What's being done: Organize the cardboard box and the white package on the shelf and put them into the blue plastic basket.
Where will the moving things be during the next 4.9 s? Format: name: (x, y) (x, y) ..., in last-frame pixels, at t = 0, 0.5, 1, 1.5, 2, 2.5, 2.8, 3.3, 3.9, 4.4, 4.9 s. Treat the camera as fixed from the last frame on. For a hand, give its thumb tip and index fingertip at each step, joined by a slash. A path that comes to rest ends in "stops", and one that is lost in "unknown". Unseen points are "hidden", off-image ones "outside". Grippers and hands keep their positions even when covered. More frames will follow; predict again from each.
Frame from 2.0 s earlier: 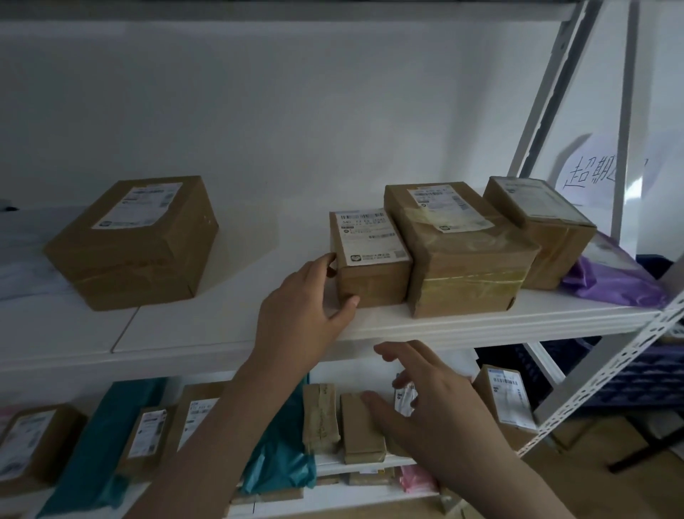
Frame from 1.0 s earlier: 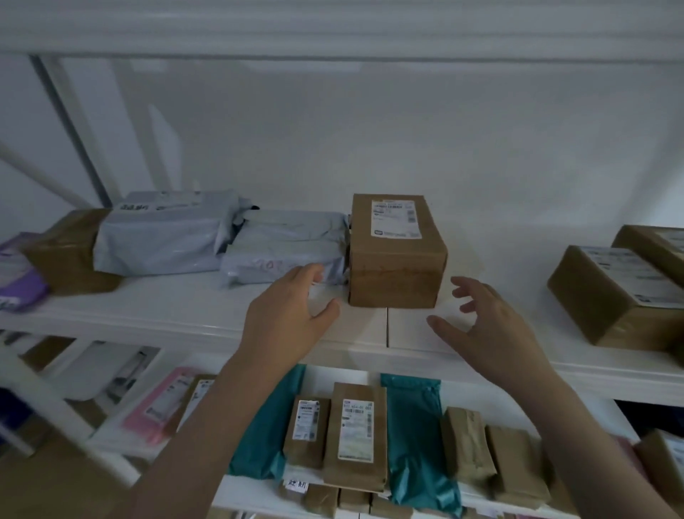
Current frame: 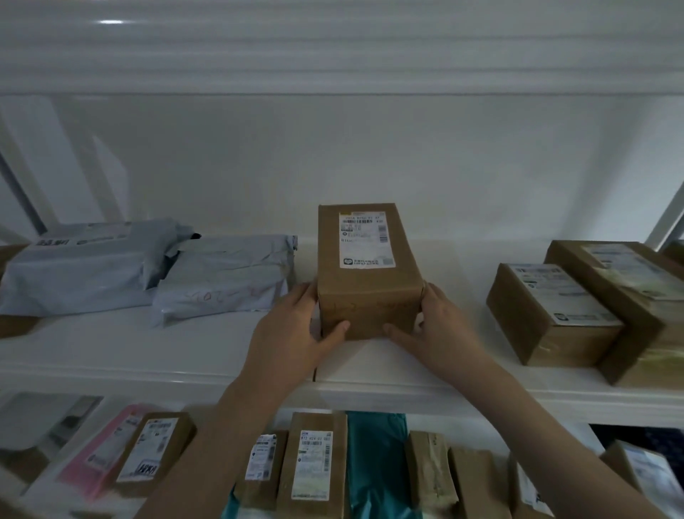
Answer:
large cardboard box with white label: (368, 268) (397, 230) (415, 246) (436, 304) (463, 297) (474, 296) stops
flat white package with red writing: (224, 276) (224, 276) (224, 276) (224, 276) (224, 276) (224, 276) (224, 276) (232, 274) (289, 302) (300, 284) (338, 263)
left hand: (349, 319)/(329, 281) (372, 322)/(347, 282) (388, 336)/(363, 295) (422, 366)/(403, 322) (450, 355)/(420, 335) (293, 353)/(282, 324) (142, 335)/(137, 317) (171, 313)/(165, 311) (226, 340)/(220, 320) (253, 337)/(244, 297) (303, 335)/(299, 306)
right hand: (384, 322)/(402, 278) (419, 323)/(455, 257) (440, 342)/(474, 273) (461, 368)/(474, 320) (541, 419)/(540, 385) (390, 395)/(391, 368) (285, 346)/(301, 312) (266, 319)/(290, 291) (340, 367)/(348, 348) (329, 337)/(339, 320) (326, 285)/(372, 225)

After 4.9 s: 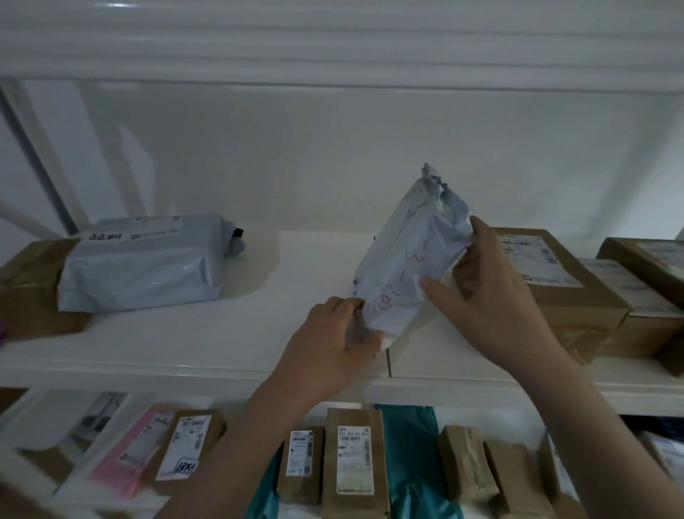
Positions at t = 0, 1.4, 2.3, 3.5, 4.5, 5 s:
flat white package with red writing: (411, 259) (319, 293) (347, 243) hidden outside outside
left hand: (380, 331)/(367, 302) (286, 333)/(264, 306) (297, 312)/(271, 280) outside outside outside
right hand: (420, 280)/(459, 221) (358, 330)/(372, 311) (388, 304)/(419, 270) unknown

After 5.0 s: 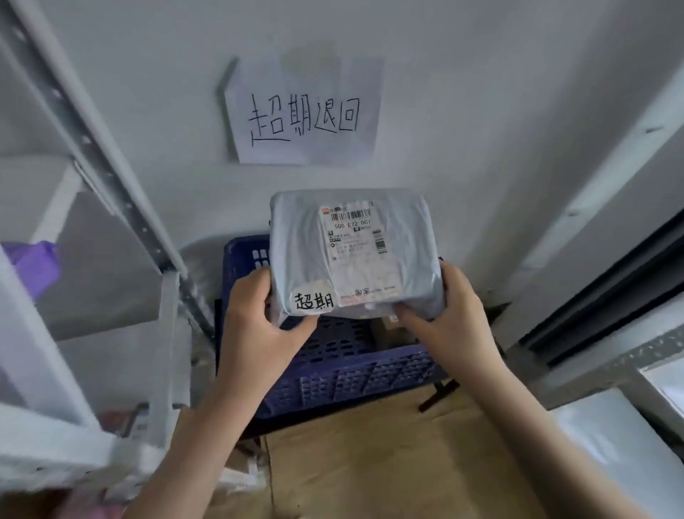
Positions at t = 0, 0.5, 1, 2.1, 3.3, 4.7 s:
flat white package with red writing: (355, 254) (317, 267) (301, 297) (302, 310) (302, 310) hidden
left hand: (321, 312)/(294, 287) (298, 307)/(281, 290) (288, 323)/(279, 314) (289, 309)/(266, 289) outside unknown
right hand: (393, 303)/(417, 265) (343, 292)/(358, 272) (332, 321)/(339, 305) (343, 304)/(352, 271) outside unknown

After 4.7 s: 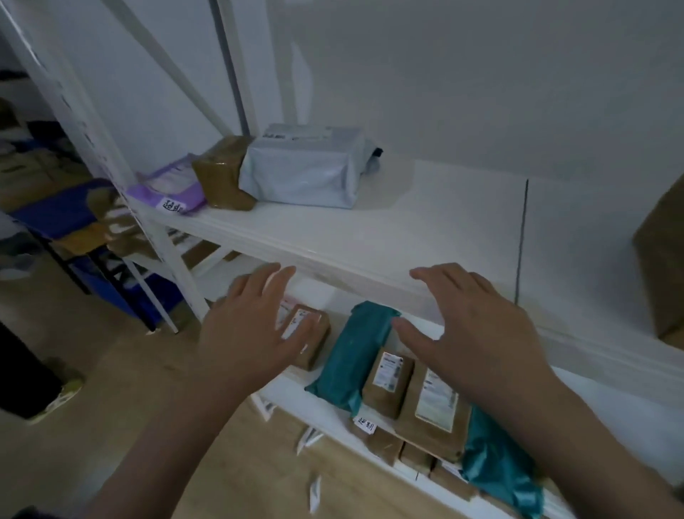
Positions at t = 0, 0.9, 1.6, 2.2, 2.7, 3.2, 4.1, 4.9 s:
bulky white package: (307, 165) (307, 165) (315, 159) (339, 166) (393, 186) (399, 186) (408, 180) (538, 157)
left hand: (313, 312)/(291, 268) (241, 188)/(236, 178) (264, 172)/(255, 168) (285, 192)/(281, 179) (332, 210)/(326, 188) (350, 172)/(343, 140) (368, 187)/(366, 168) (422, 201)/(429, 183)
right hand: (392, 312)/(406, 260) (341, 194)/(361, 187) (341, 188)/(364, 188) (384, 193)/(397, 208) (439, 240)/(463, 240) (409, 241)/(435, 239) (424, 212)/(439, 213) (509, 249)/(611, 201)

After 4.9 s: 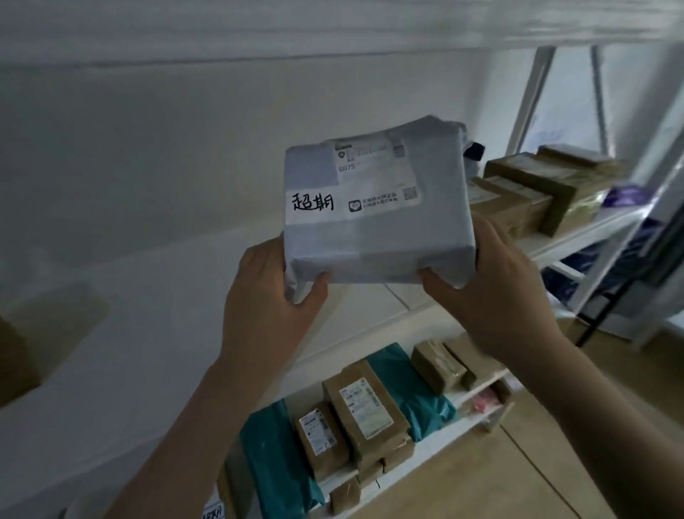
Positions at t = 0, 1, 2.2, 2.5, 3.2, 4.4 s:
bulky white package: (378, 203) outside outside (638, 196) (554, 230) (539, 242)
left hand: (327, 273)/(308, 254) outside outside/(671, 207) (633, 216)/(617, 214) (557, 246)/(546, 241) (569, 232)/(552, 229)
right hand: (419, 272)/(446, 216) outside outside (670, 204)/(668, 199) (579, 231)/(572, 227) (599, 221)/(589, 209)

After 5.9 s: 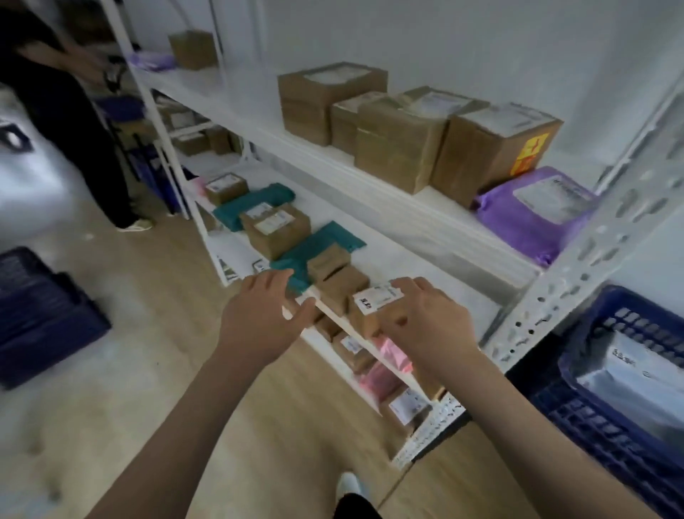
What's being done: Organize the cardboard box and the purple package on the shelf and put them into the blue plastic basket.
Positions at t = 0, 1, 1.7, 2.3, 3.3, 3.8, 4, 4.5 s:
small taped cardboard box: (192, 49) (192, 49) (192, 49) (192, 49) (208, 55) (215, 61) (211, 57) (209, 61)
left hand: (310, 298)/(289, 272) (183, 149)/(170, 137) (139, 59)/(136, 48) (165, 47)/(166, 39) (176, 50)/(191, 39) (182, 51)/(194, 42) (178, 54)/(188, 45) (175, 59)/(187, 67)
right hand: (376, 307)/(389, 283) (210, 129)/(220, 114) (168, 67)/(185, 59) (169, 45)/(191, 40) (188, 53)/(206, 47) (197, 69)/(217, 72) (191, 66)/(204, 70) (188, 65)/(208, 63)

